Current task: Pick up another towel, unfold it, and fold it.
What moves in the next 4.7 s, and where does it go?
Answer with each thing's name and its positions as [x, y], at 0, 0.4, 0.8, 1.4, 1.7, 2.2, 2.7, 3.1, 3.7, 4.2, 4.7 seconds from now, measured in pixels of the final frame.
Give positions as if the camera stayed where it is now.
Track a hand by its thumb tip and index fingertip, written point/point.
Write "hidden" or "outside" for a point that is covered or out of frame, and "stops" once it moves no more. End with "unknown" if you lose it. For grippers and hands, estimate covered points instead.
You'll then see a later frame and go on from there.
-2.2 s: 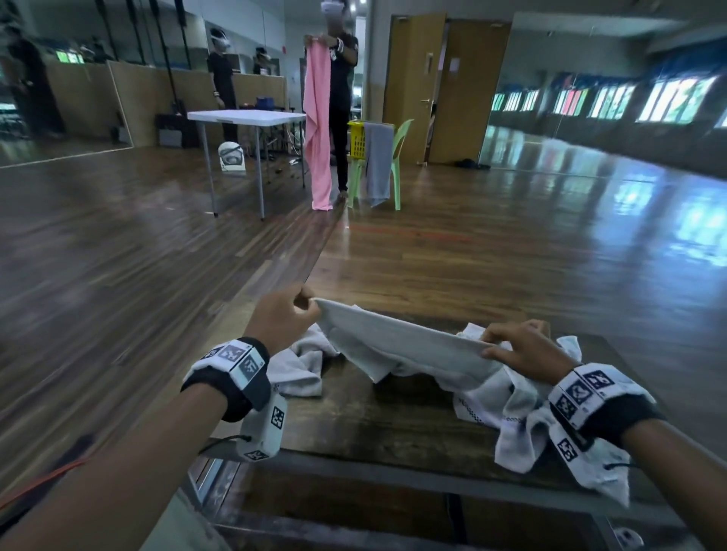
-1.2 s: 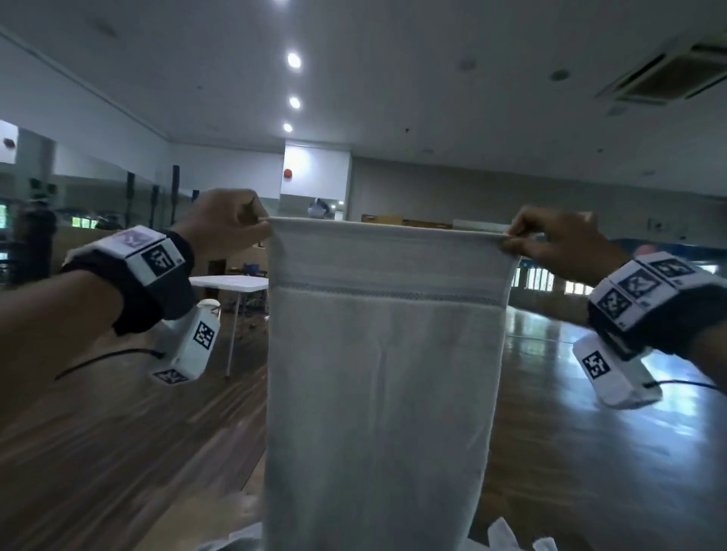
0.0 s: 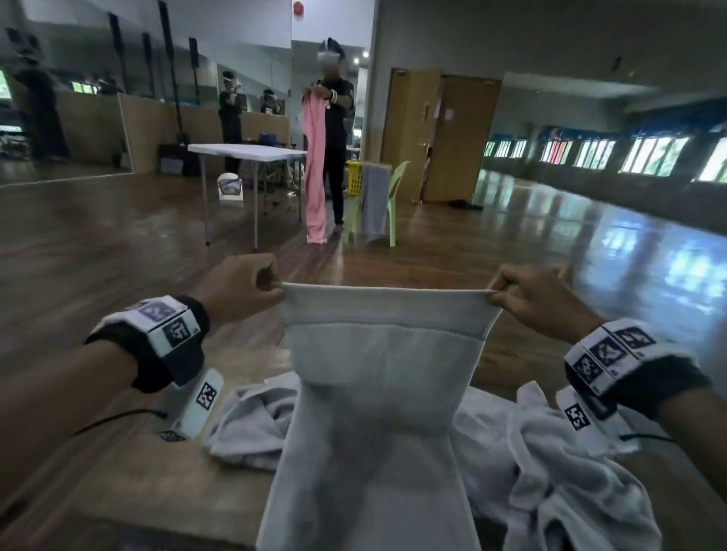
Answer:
white towel with checkered stripe: [378, 426] [373, 483] [375, 479] [373, 480] [372, 481] [367, 485] [368, 483] [376, 457] [397, 422] [399, 472] [382, 481]
left hand: [280, 293]/[271, 292] [267, 532]/[269, 529] [275, 527]/[276, 525] [270, 525]/[280, 522] [268, 533]/[272, 533] [257, 543]/[258, 543] [257, 548]/[250, 547] [271, 483]/[273, 482] [278, 347]/[279, 343] [275, 348]/[278, 350] [276, 403]/[281, 402]
right hand: [486, 298]/[492, 299] [486, 533]/[475, 539] [470, 537]/[464, 536] [476, 549]/[470, 546] [473, 548]/[467, 547] outside outside [493, 516]/[486, 505] [521, 380]/[512, 375] [547, 370]/[541, 372] [502, 418]/[493, 416]

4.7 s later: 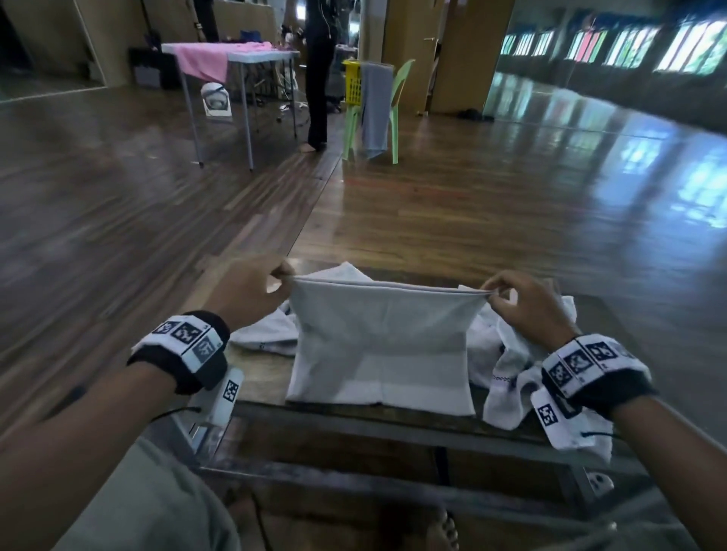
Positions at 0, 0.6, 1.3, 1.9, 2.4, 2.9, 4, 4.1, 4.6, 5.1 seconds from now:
white towel with checkered stripe: [383, 347] [377, 374] [373, 384] [373, 385] [372, 383] [374, 387] [363, 379] [360, 375] stops
left hand: [285, 287]/[290, 285] [286, 405]/[288, 402] [281, 411]/[282, 409] [275, 426]/[286, 406] [274, 411]/[283, 393] [276, 348]/[275, 342] [354, 390]/[338, 353] [349, 384]/[334, 345] [327, 368]/[313, 331] [427, 447]/[425, 421]
right hand: [491, 296]/[483, 294] [475, 426]/[468, 418] [473, 427]/[465, 423] [474, 451]/[465, 429] [474, 427]/[467, 412] [487, 355]/[481, 358] [375, 389]/[381, 361] [367, 385]/[375, 357] [404, 374]/[410, 348] [432, 361]/[429, 359]

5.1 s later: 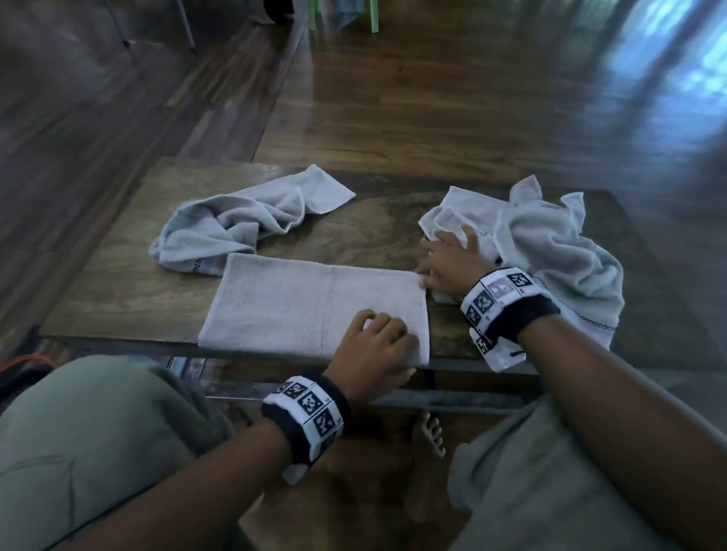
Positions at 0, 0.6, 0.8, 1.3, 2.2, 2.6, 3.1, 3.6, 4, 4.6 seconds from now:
white towel with checkered stripe: [318, 309] [324, 305] [325, 306] [355, 290] [301, 309] [297, 310] [313, 320] [354, 327] [359, 323] [361, 322]
left hand: [412, 376]/[409, 348] [422, 360]/[419, 355] [425, 357]/[422, 349] [419, 330]/[412, 323] [263, 329]/[256, 337] [257, 320]/[246, 329] [269, 312]/[263, 320] [313, 282]/[308, 288] [319, 274]/[319, 276] [321, 272]/[320, 275]
right hand: [418, 280]/[415, 277] [422, 281]/[422, 280] [422, 271]/[424, 269] [456, 239]/[448, 235] [299, 249]/[296, 249] [297, 252]/[293, 253] [315, 262]/[309, 261] [395, 285]/[392, 279] [396, 283]/[397, 272] [396, 276]/[400, 277]

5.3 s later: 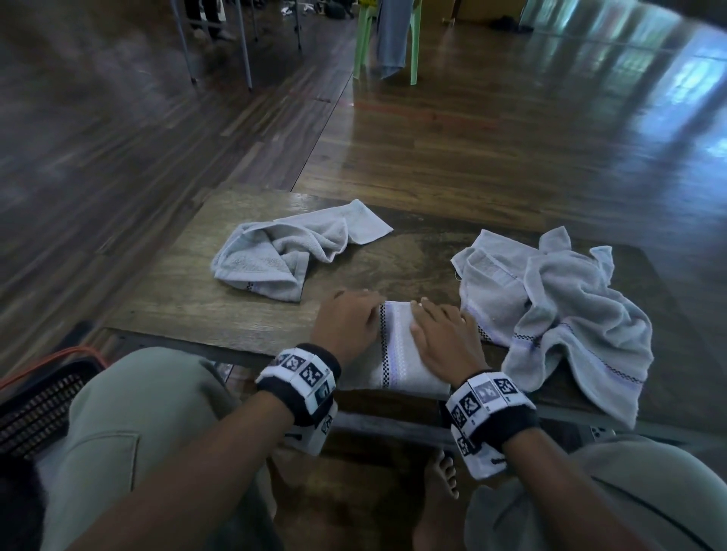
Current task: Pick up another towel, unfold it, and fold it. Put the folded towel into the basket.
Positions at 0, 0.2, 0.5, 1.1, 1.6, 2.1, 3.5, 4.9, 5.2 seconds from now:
white towel with checkered stripe: [394, 347] [399, 346] [399, 346] [393, 346] [395, 342] [385, 341] outside [81, 450] [88, 446]
left hand: [379, 304]/[383, 317] [388, 333]/[385, 307] [390, 328]/[379, 297] [349, 311]/[341, 319] [364, 327]/[348, 338] [354, 322]/[342, 316] outside [34, 478]/[29, 475] [43, 474]/[38, 471]
right hand: [416, 322]/[414, 307] [416, 327]/[414, 304] [410, 327]/[415, 299] [437, 315]/[446, 304] [423, 338]/[427, 350] [414, 334]/[424, 331] [64, 246]/[62, 246] [106, 425]/[112, 424] [111, 422]/[116, 416]

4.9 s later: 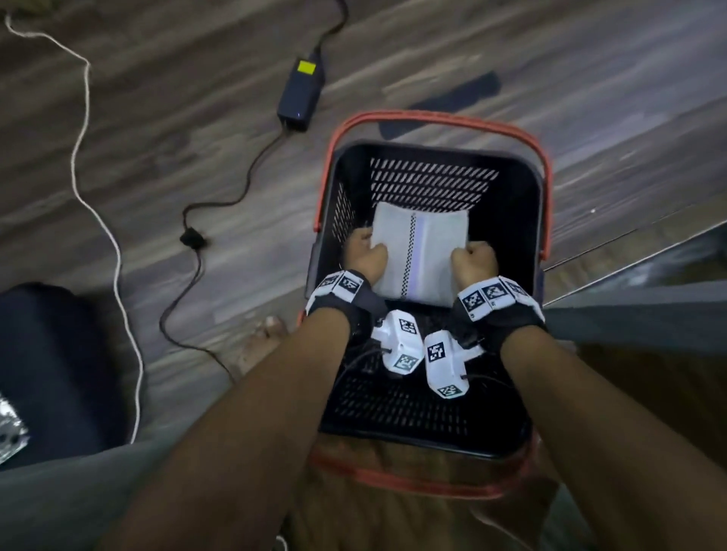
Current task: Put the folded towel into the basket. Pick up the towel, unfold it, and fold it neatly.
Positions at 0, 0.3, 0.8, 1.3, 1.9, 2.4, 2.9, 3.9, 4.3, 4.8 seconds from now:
left hand: [379, 247]/[372, 232] [379, 240]/[373, 228] [400, 232]/[391, 197] [404, 248]/[394, 215] [406, 272]/[390, 251] unknown
right hand: [460, 257]/[457, 255] [458, 252]/[459, 243] [436, 239]/[450, 210] [427, 247]/[450, 218] [517, 278]/[524, 274] unknown

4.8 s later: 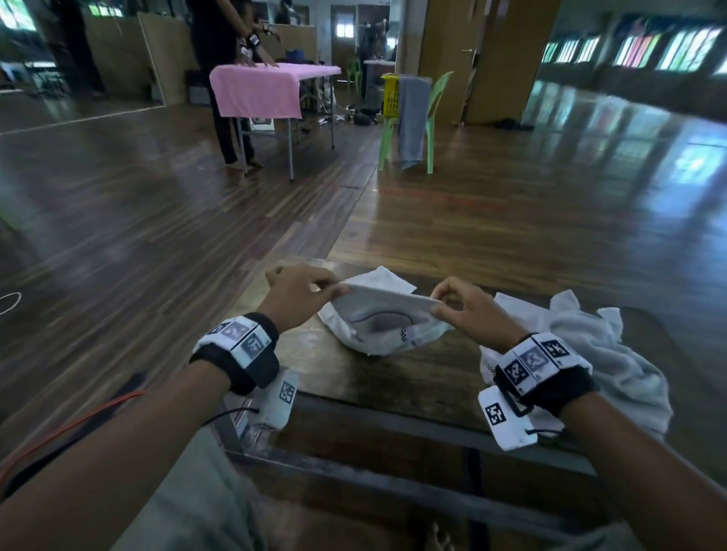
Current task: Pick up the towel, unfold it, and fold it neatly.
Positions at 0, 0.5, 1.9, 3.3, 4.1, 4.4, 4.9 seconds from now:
white towel with checkered stripe: [382, 314] [397, 332] [420, 158] [394, 201] [389, 375] [392, 366] [390, 386]
left hand: [349, 285]/[345, 289] [348, 285]/[345, 291] outside [265, 7]/[263, 6] [306, 317]/[303, 323] [315, 298]/[317, 301] [324, 297]/[325, 298]
right hand: [429, 308]/[431, 303] [471, 358]/[472, 358] outside outside [467, 325]/[465, 325] [455, 310]/[453, 309] [442, 308]/[436, 304]

